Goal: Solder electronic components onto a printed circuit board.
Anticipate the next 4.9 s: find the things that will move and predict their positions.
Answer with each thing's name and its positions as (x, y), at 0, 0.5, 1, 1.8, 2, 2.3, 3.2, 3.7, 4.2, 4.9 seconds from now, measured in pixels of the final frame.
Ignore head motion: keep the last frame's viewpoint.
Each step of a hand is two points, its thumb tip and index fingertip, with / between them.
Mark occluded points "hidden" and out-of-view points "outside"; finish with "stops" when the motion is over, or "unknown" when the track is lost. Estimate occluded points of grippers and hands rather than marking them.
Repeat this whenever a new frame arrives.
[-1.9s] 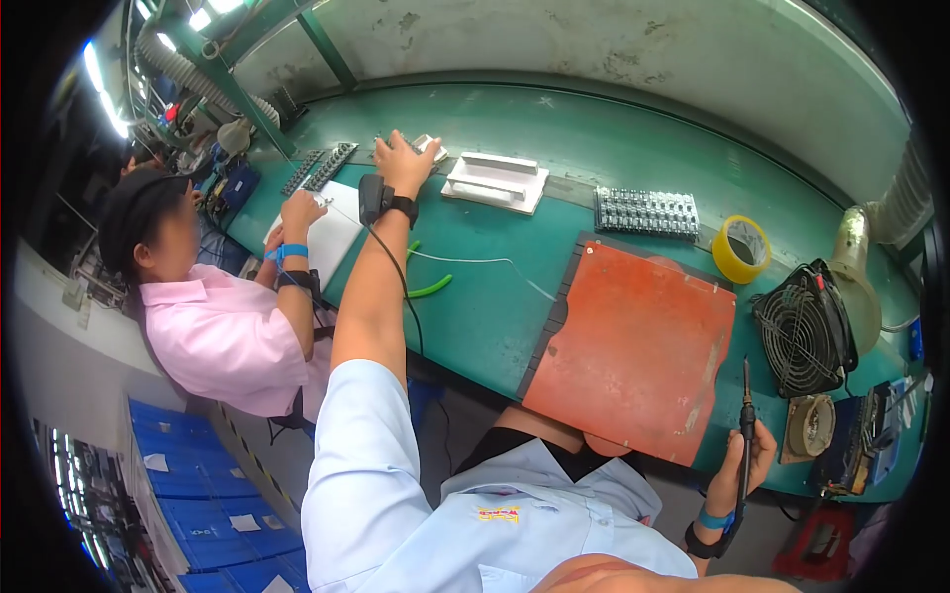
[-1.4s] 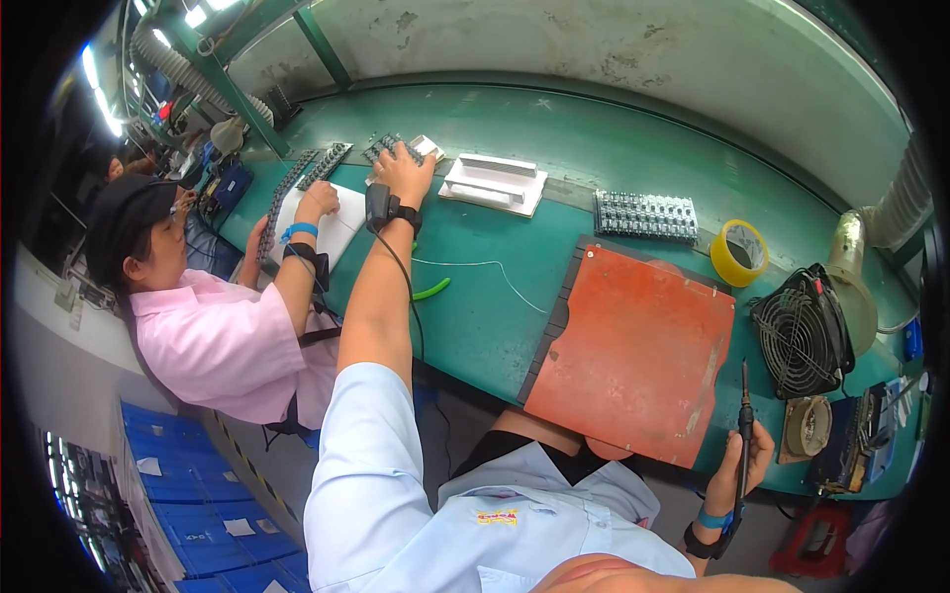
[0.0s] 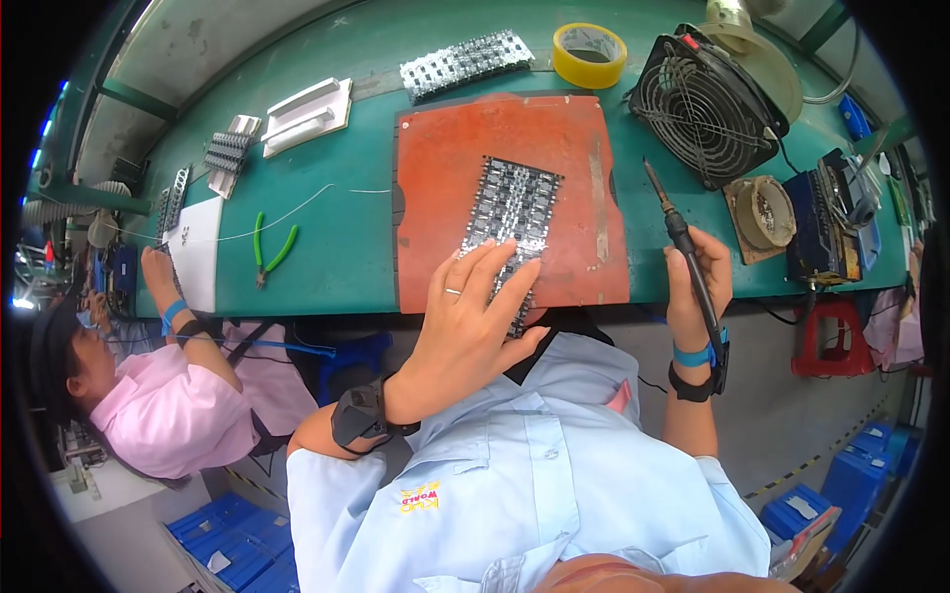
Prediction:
black soldering iron: (681, 237) (684, 238) (683, 237) (677, 248) (675, 251) (678, 249) (779, 296) (674, 262) (652, 219) (664, 197)
black circuit board panel: (508, 234) (514, 242) (510, 254) (515, 253) (517, 252) (513, 267) (540, 221) stops
thin silver solder wire: (309, 200) (309, 200) (309, 200) (309, 200) (309, 200) (309, 200) (309, 200) (272, 263) (387, 260) (352, 176)
left hand: (530, 333)/(534, 267) (538, 345)/(544, 260) (543, 357)/(553, 273) (543, 349)/(553, 264) (542, 350)/(552, 263) (500, 364)/(494, 263) (536, 316)/(514, 240) (404, 242)/(403, 224) (512, 282)/(514, 271) (457, 165)/(457, 156)

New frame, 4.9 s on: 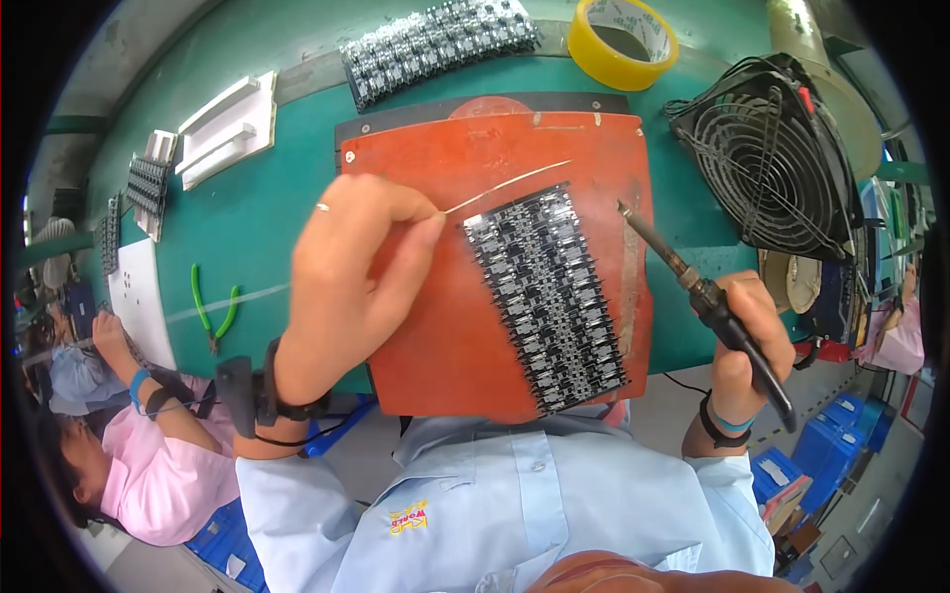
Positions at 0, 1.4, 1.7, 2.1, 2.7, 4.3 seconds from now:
black soldering iron: (714, 307) (622, 313) (621, 315) (619, 315) (617, 315) (645, 329)
thin silver solder wire: (282, 288) (243, 299) (257, 290) (276, 288) (313, 273) (286, 293)
left hand: (432, 230)/(433, 220) (395, 284)/(407, 269) (402, 276)/(424, 259) (417, 262)/(435, 251) (469, 277)/(449, 294) (417, 271)/(411, 282)
right hand: (709, 367)/(726, 284) (619, 343)/(636, 301) (619, 346)/(635, 303) (619, 345)/(635, 305) (621, 345)/(633, 302) (643, 361)/(665, 319)

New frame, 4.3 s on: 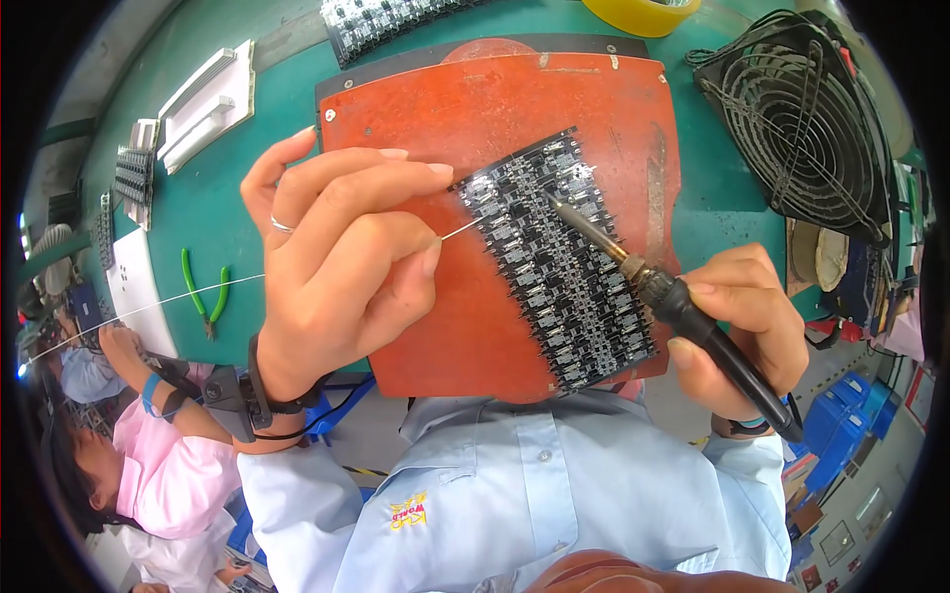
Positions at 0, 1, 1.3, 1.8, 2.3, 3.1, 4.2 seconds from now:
black soldering iron: (672, 302) (655, 301) (649, 301) (648, 301) (653, 297) (659, 318) (652, 321)
thin silver solder wire: (255, 277) (271, 253) (273, 257) (297, 257) (296, 258) (294, 265) (302, 285)
left hand: (407, 238)/(399, 252) (439, 232)/(437, 237) (440, 241)/(434, 252) (460, 261)/(443, 281) (454, 258)/(442, 279) (454, 244)/(458, 266) (470, 261)/(466, 285)

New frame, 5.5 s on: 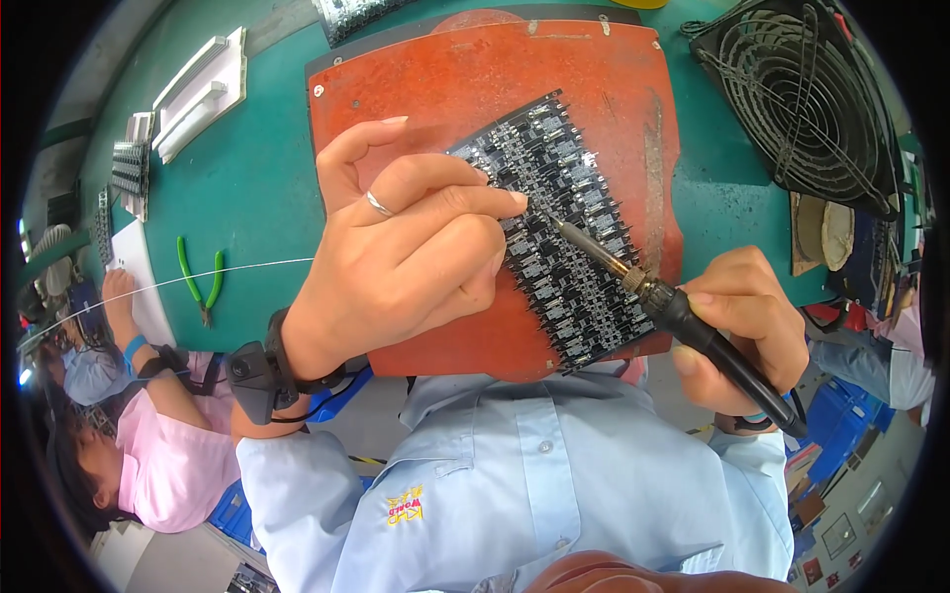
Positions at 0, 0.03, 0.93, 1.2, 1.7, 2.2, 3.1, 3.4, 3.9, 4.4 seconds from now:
thin silver solder wire: (294, 261) (294, 261) (293, 266) (296, 286) (308, 296) (305, 294) (300, 291) (296, 287) (318, 272) (322, 260)
left hand: (466, 228)/(467, 250) (466, 228)/(467, 250) (489, 213)/(506, 218) (484, 220)/(494, 227) (475, 256)/(474, 276) unknown
right hand: (672, 343)/(698, 302) (672, 343)/(696, 302) (667, 341)/(685, 305) (668, 342)/(683, 306) (670, 345)/(686, 305) (672, 341)/(693, 300) (673, 347)/(698, 303) (683, 348)/(708, 305) (676, 363)/(703, 318) (672, 359)/(694, 315)

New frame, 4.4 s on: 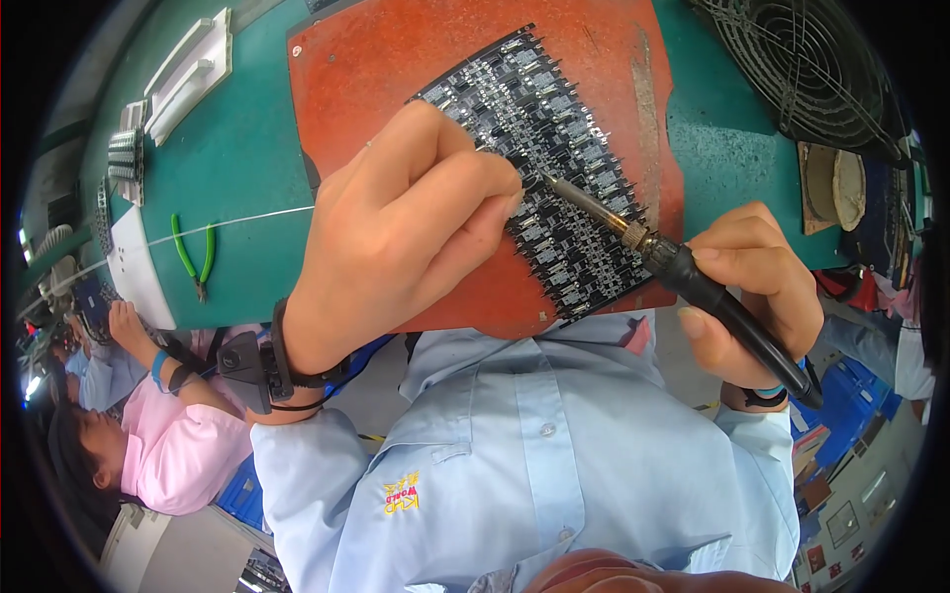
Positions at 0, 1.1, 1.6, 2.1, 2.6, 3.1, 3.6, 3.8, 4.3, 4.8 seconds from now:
black soldering iron: (675, 268) (663, 277) (666, 274) (698, 281) (682, 277) (696, 284) (678, 279) (676, 277) (685, 295) (676, 291)
thin silver solder wire: (298, 209) (308, 213) (309, 213) (304, 221) (308, 238) (297, 247) (314, 236) (309, 235) (314, 239) (317, 220)
left hand: (486, 198)/(495, 182) (478, 228)/(489, 231) (483, 229)/(491, 231) (469, 229)/(477, 230) (484, 204)/(489, 195) (471, 211)/(474, 196) (493, 215)/(503, 201) (488, 213)/(496, 203) (501, 224)/(507, 214) (509, 215)/(515, 205)
right hand: (680, 311)/(702, 259) (678, 309)/(695, 273) (668, 321)/(700, 268) (695, 322)/(727, 276) (684, 316)/(709, 270) (691, 325)/(724, 277) (681, 316)/(707, 275) (679, 318)/(706, 273) (686, 337)/(715, 286) (681, 328)/(703, 286)

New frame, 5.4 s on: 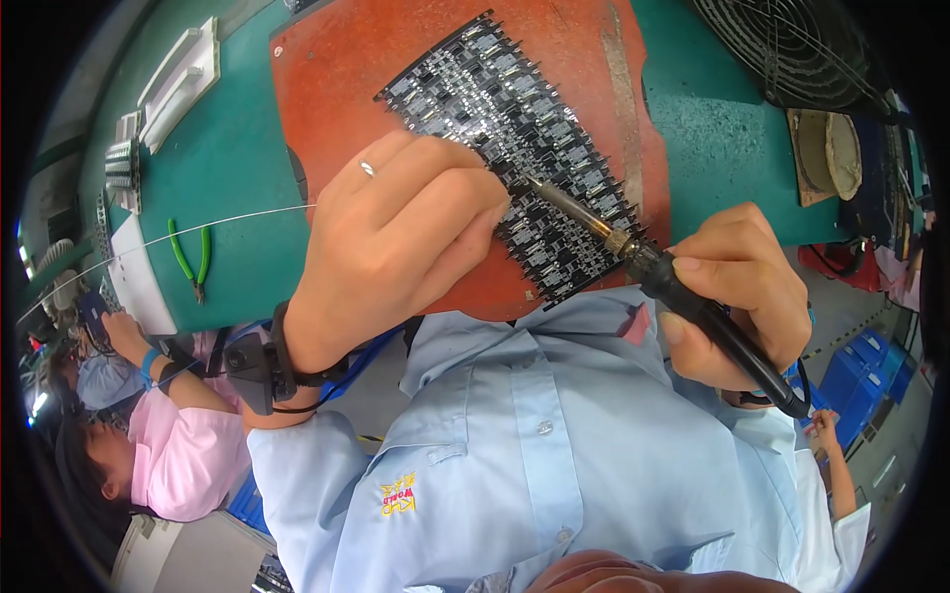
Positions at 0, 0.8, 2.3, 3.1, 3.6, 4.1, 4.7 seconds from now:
black soldering iron: (656, 273) (661, 277) (672, 274) (672, 287) stops
thin silver solder wire: (300, 206) (304, 212) (277, 246) (313, 229) (316, 209) (317, 231) (318, 230)
left hand: (489, 208)/(488, 195) (464, 234)/(483, 229) (444, 219)/(443, 205) (497, 220)/(506, 207) (497, 207)/(514, 197) (483, 254)/(497, 250) (481, 248)/(497, 249)
right hand: (665, 314)/(688, 265) (669, 316)/(692, 270) (676, 319)/(704, 268) (677, 326)/(698, 282) (678, 327)/(696, 291) (679, 322)/(694, 295) (680, 322)/(702, 289)

